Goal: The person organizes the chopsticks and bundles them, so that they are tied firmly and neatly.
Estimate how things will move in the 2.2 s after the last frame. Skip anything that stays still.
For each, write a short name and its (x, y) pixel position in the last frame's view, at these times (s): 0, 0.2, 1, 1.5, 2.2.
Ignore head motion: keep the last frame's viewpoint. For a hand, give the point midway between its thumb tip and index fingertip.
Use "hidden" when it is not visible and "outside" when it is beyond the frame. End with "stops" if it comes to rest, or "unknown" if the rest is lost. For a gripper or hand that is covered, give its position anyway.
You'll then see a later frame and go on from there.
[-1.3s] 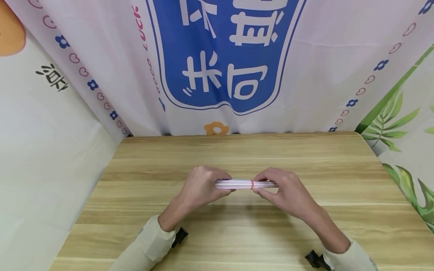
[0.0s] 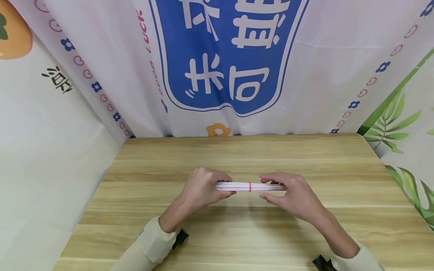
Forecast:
left hand: (227, 187) (226, 188) (220, 187) (214, 184) (213, 182)
right hand: (254, 186) (259, 186) (270, 188) stops

